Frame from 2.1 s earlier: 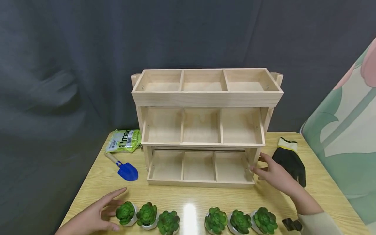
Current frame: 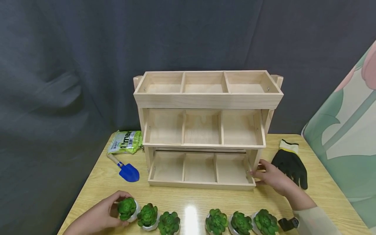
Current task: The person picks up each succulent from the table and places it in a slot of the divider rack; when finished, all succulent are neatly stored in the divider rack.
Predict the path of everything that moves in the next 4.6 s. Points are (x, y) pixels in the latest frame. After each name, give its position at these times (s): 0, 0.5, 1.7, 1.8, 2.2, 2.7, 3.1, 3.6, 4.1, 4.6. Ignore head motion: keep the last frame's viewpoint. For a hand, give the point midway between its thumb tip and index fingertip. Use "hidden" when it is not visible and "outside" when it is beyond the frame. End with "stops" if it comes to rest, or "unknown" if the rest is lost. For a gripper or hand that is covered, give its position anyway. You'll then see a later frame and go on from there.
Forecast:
green succulent in white pot: (128, 209) (134, 189) (167, 164) (169, 165) stops
left hand: (135, 210) (141, 189) (172, 166) (173, 166) (175, 168) (176, 168) (175, 168) (174, 164) (156, 178) (152, 208)

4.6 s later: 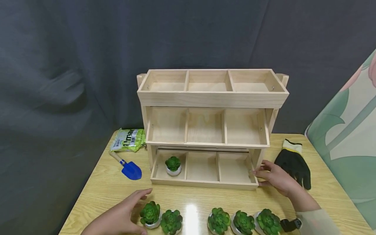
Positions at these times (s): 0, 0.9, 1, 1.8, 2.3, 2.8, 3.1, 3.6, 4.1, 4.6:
green succulent in white pot: (150, 214) (150, 214) (150, 214) (149, 211) (151, 201) (162, 184) (174, 175) (192, 167) (203, 163) (205, 167)
left hand: (155, 207) (157, 216) (156, 216) (155, 213) (158, 203) (169, 186) (179, 176) (196, 168) (207, 166) (207, 172)

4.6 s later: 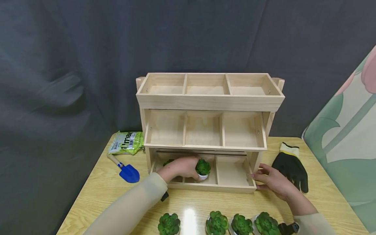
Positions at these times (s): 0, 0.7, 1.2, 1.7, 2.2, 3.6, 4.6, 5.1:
green succulent in white pot: (169, 225) (169, 225) (169, 225) (169, 225) (169, 225) (169, 224) (179, 194) (193, 183)
left hand: (205, 175) (208, 168) (195, 171) (177, 195) (168, 215) (174, 223) (184, 194) (198, 183)

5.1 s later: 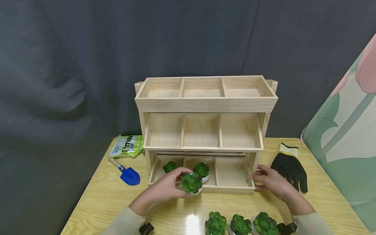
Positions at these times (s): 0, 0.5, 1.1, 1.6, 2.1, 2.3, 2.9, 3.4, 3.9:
green succulent in white pot: (192, 183) (206, 177) (223, 171) (232, 169) (235, 170) (237, 172) (237, 172) (236, 172) (233, 173)
left hand: (197, 184) (211, 179) (226, 172) (236, 170) (238, 175) (237, 178) (239, 175) (240, 171) (237, 176)

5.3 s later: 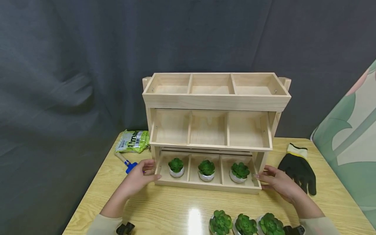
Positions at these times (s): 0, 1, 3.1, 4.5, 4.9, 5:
right hand: (261, 170) (261, 170) (283, 212) (275, 220) stops

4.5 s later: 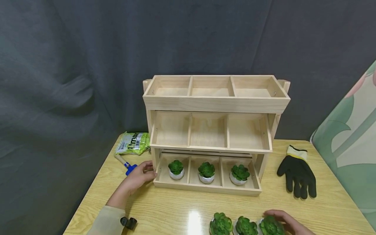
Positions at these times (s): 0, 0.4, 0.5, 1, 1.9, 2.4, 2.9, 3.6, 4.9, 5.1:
green succulent in white pot: (271, 226) (271, 226) (271, 227) (271, 226) (276, 224) (269, 213) (246, 197) (204, 168) (169, 126) hidden
right hand: (275, 222) (274, 224) (274, 224) (273, 224) (278, 222) (270, 208) (247, 196) (206, 169) (173, 129) unknown

